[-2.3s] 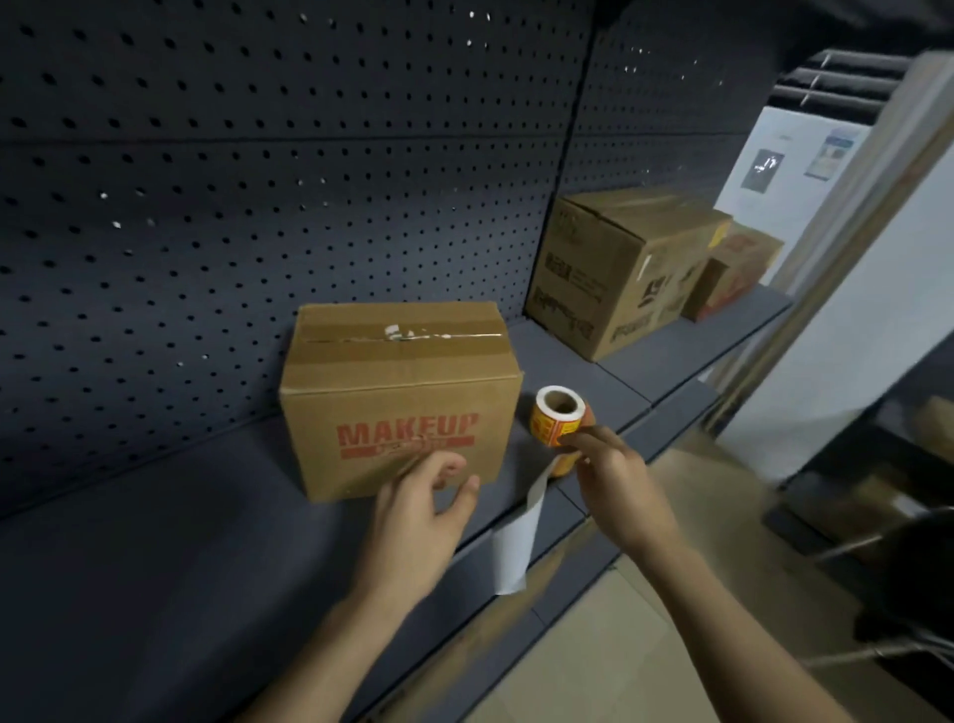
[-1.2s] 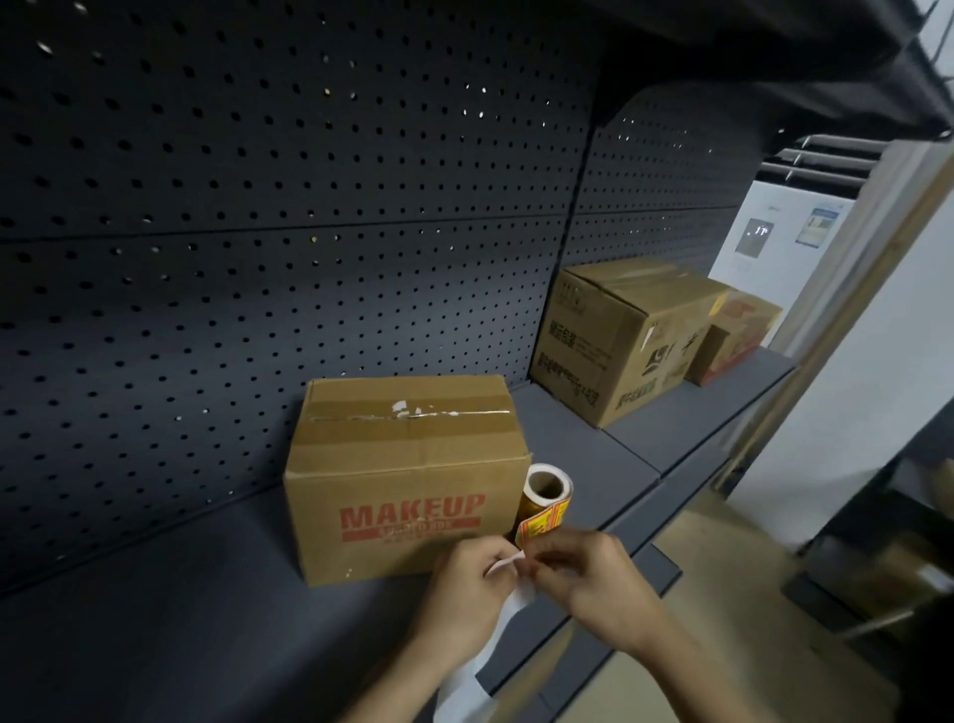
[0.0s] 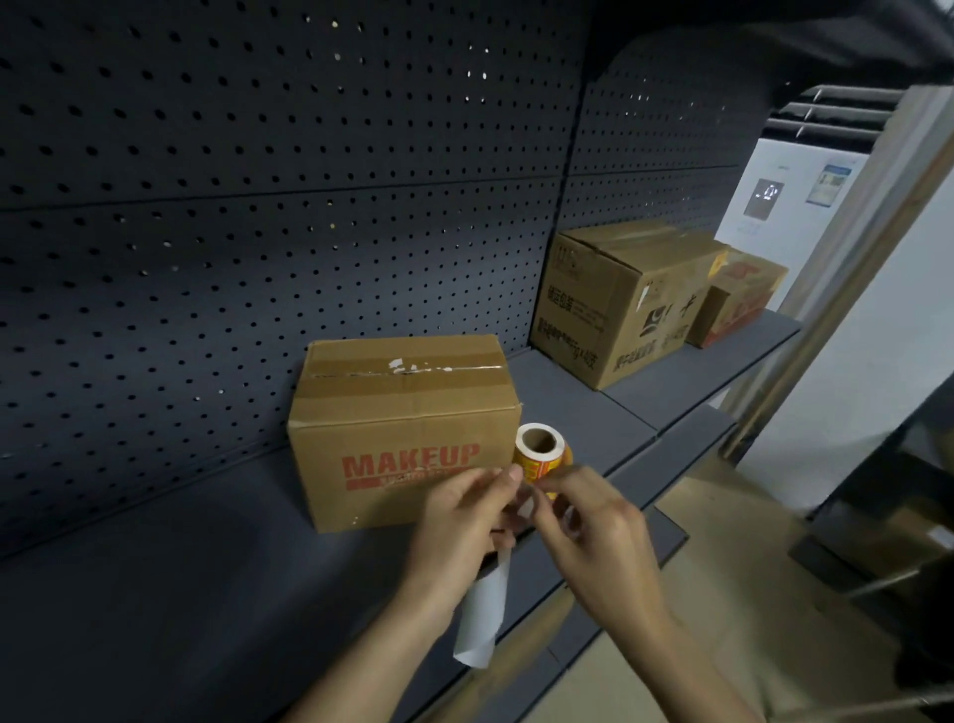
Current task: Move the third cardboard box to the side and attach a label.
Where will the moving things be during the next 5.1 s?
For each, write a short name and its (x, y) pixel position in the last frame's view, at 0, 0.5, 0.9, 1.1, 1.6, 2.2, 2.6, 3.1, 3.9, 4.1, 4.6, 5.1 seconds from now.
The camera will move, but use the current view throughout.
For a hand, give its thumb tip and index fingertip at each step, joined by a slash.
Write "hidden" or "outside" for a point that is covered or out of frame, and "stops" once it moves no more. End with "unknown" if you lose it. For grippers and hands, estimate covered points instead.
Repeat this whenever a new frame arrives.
cardboard box printed MAKEUP: (405, 431) (405, 431) (405, 431) (405, 431) (405, 431) (405, 431) (405, 431) (405, 431) (402, 431) (400, 433) (378, 456) (384, 456)
yellow and red fragile label: hidden (518, 503) (506, 472) (522, 448) (488, 421) (469, 414) (469, 414) (469, 414) (469, 414) (469, 414) hidden hidden
left hand: (516, 470)/(529, 486) (488, 485)/(497, 484) (480, 460)/(490, 458) (461, 440)/(447, 417) (473, 428)/(438, 397) (469, 421)/(440, 405) (468, 432)/(439, 399) (467, 445)/(435, 401) (392, 427)/(368, 412) (409, 425)/(367, 413) (362, 395)/(320, 358) (358, 450)/(322, 427)
right hand: (534, 497)/(531, 491) (518, 517)/(525, 489) (520, 457)/(515, 466) (539, 439)/(535, 452) (508, 429)/(502, 437) (515, 433)/(524, 434) (503, 417)/(497, 393) (491, 437)/(498, 394) (486, 332)/(483, 317) (469, 345)/(457, 349) (439, 443)/(428, 439) (386, 305)/(383, 314)

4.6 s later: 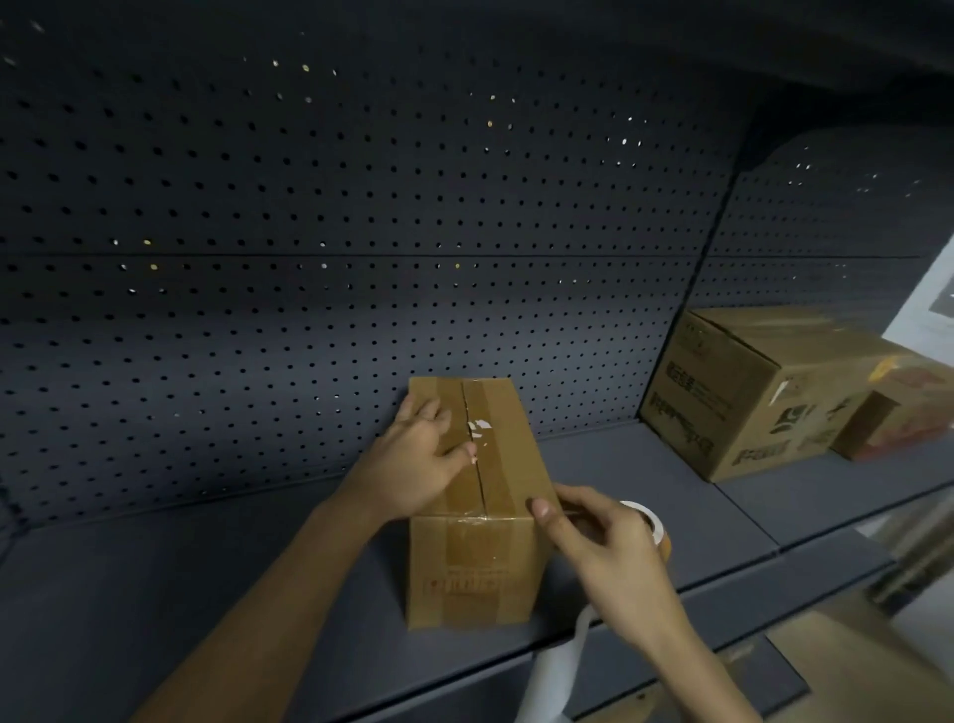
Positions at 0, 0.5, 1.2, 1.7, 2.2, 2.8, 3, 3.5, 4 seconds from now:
cardboard box printed MAKEUP: (477, 499) (482, 500) (443, 487) (445, 489) (475, 485) (465, 481) stops
roll of yellow fragile labels: (645, 531) (645, 531) (645, 531) (645, 531) (645, 531) (645, 531) (639, 535) (631, 530) (625, 536)
left hand: (474, 440)/(444, 399) (465, 491)/(436, 462) (365, 404)/(375, 410) (384, 433)/(375, 405) (405, 425)/(401, 395) (568, 547)/(575, 548) (615, 576)/(611, 557) (598, 597)/(607, 612) (598, 596)/(614, 596)
right hand: (539, 503)/(528, 496) (508, 361)/(503, 367) (546, 452)/(539, 434) (541, 458)/(537, 433) (590, 476)/(590, 450) (653, 596)/(633, 573) (646, 588)/(633, 583) (622, 588)/(626, 575) (612, 598)/(607, 588)

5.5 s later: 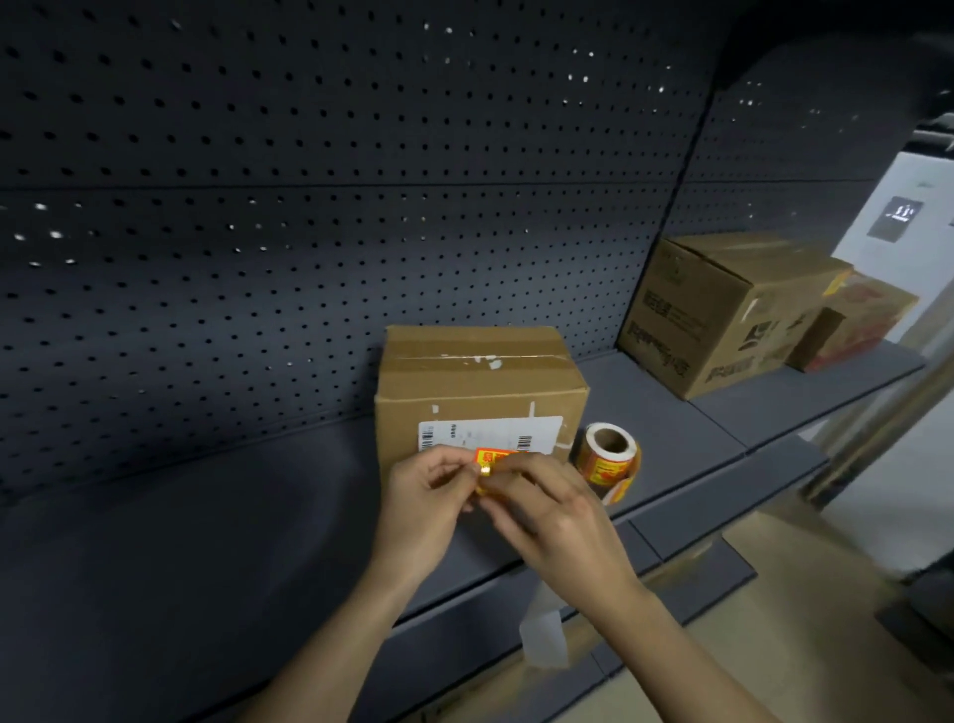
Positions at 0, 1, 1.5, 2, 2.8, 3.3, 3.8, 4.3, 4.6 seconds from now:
cardboard box printed MAKEUP: (480, 405) (480, 405) (480, 405) (480, 405) (480, 405) (480, 405) (480, 405) (475, 406) (487, 386)
yellow and red fragile label: (496, 465) (420, 448) (409, 428) (414, 420) (409, 413) stops
left hand: (472, 470)/(485, 467) (389, 444)/(397, 436) (406, 415)/(395, 358) (404, 414)/(402, 374) (410, 427)/(402, 372) (411, 436)/(398, 373) (406, 433)/(395, 372) (433, 441)/(408, 399) (420, 420)/(413, 390)
right hand: (485, 497)/(486, 476) (447, 438)/(445, 444) (437, 422)/(432, 429) (439, 419)/(442, 427) (431, 411)/(439, 392) (427, 416)/(441, 396) (425, 423)/(439, 390) (531, 410)/(600, 372) (545, 415)/(557, 388)

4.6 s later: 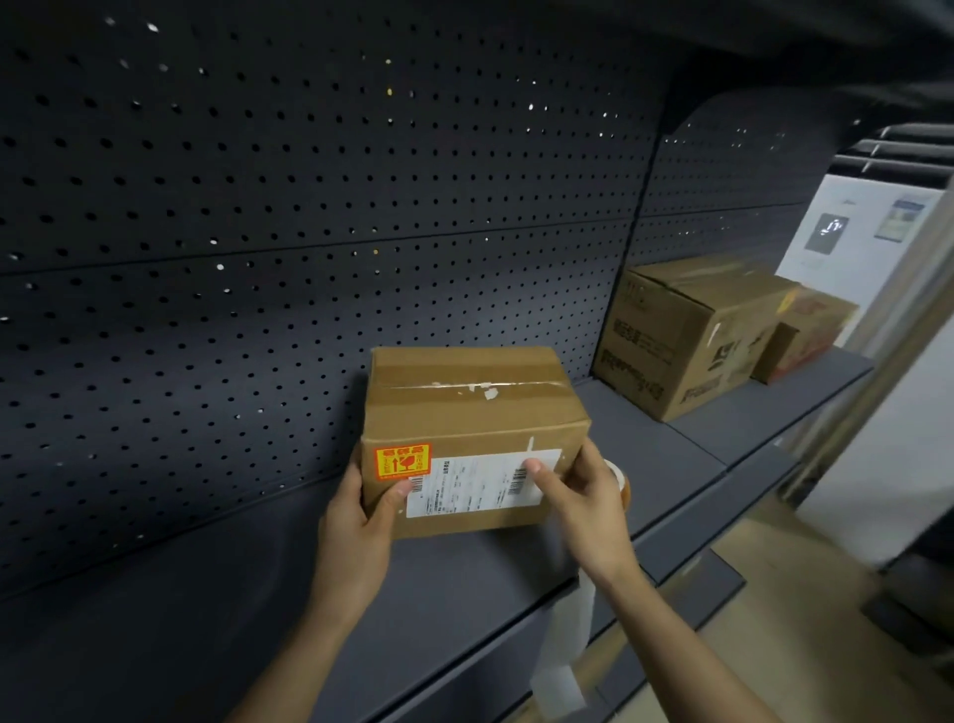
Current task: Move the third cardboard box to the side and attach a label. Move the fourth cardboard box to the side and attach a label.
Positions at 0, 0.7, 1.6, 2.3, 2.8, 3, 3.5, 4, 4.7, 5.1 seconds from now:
cardboard box printed MAKEUP: (473, 440) (856, 448) outside (834, 221) (732, 229) (717, 230) (706, 231) stops
left hand: (407, 481)/(397, 449) (773, 459)/(746, 463) (940, 356)/(924, 348) (850, 219)/(826, 205) (763, 216)/(752, 213) (744, 212)/(731, 218) (731, 212)/(711, 221) (736, 251)/(697, 258) (737, 485)/(694, 511) outside
right hand: (533, 463)/(542, 433) (952, 516)/outside outside (896, 232)/(889, 212) (789, 213)/(783, 203) (777, 210)/(770, 204) (775, 211)/(769, 207) (799, 242)/(789, 229) (742, 429)/(691, 420) outside

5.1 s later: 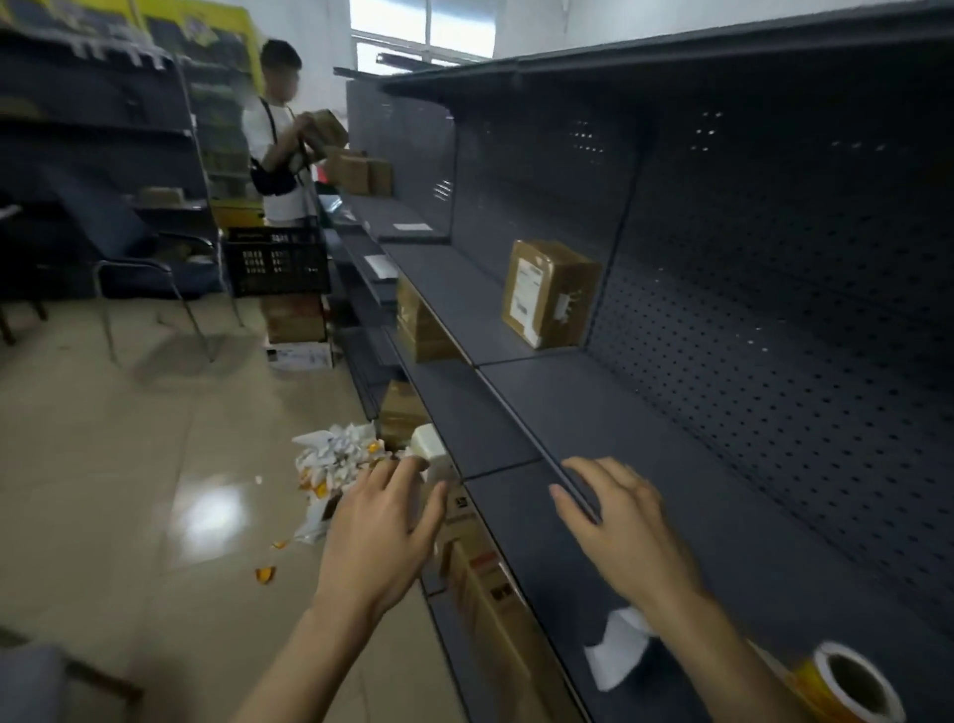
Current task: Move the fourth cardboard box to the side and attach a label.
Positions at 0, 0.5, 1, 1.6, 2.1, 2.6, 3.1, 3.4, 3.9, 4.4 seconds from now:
taped cardboard box with torn white patches: (549, 294) (549, 294) (549, 294) (549, 294) (549, 294) (546, 285) (559, 286) (592, 317) (686, 409) (747, 443)
left hand: (443, 483)/(431, 473) (333, 408)/(326, 406) (349, 318)/(342, 316) (414, 273)/(415, 279) (498, 271)/(500, 264) (525, 276)/(529, 273) (532, 281)/(541, 277) (565, 311)/(581, 305) (651, 407)/(663, 392) (705, 432)/(720, 420)
right hand: (559, 485)/(565, 455) (425, 392)/(431, 379) (409, 316)/(413, 310) (459, 290)/(471, 288) (529, 292)/(540, 309) (540, 294)/(552, 308) (552, 309)/(564, 308) (583, 346)/(601, 339) (686, 462)/(724, 457) (758, 508)/(787, 518)

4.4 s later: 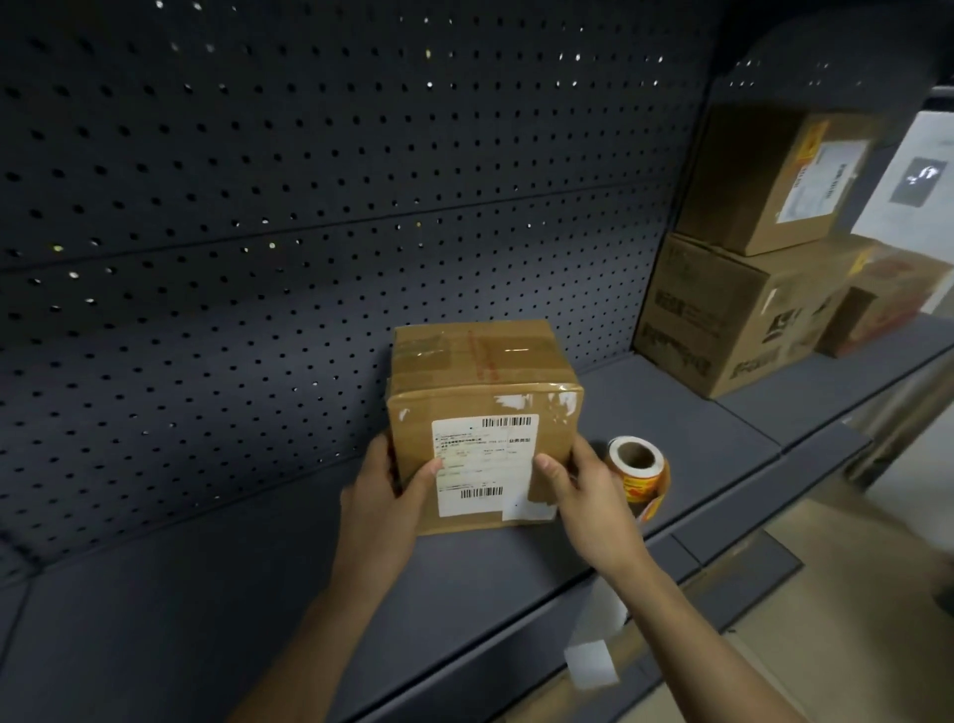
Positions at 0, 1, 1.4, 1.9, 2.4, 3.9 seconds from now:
left hand: (438, 459)/(419, 433) (425, 500)/(419, 517) (618, 524)/(613, 536) (622, 513)/(642, 514) (606, 525)/(622, 526) (569, 511)/(580, 514)
right hand: (542, 453)/(542, 433) (595, 452)/(588, 437) (672, 518)/(669, 505) (663, 517)/(660, 507) (632, 525)/(630, 515) (695, 505)/(687, 512)

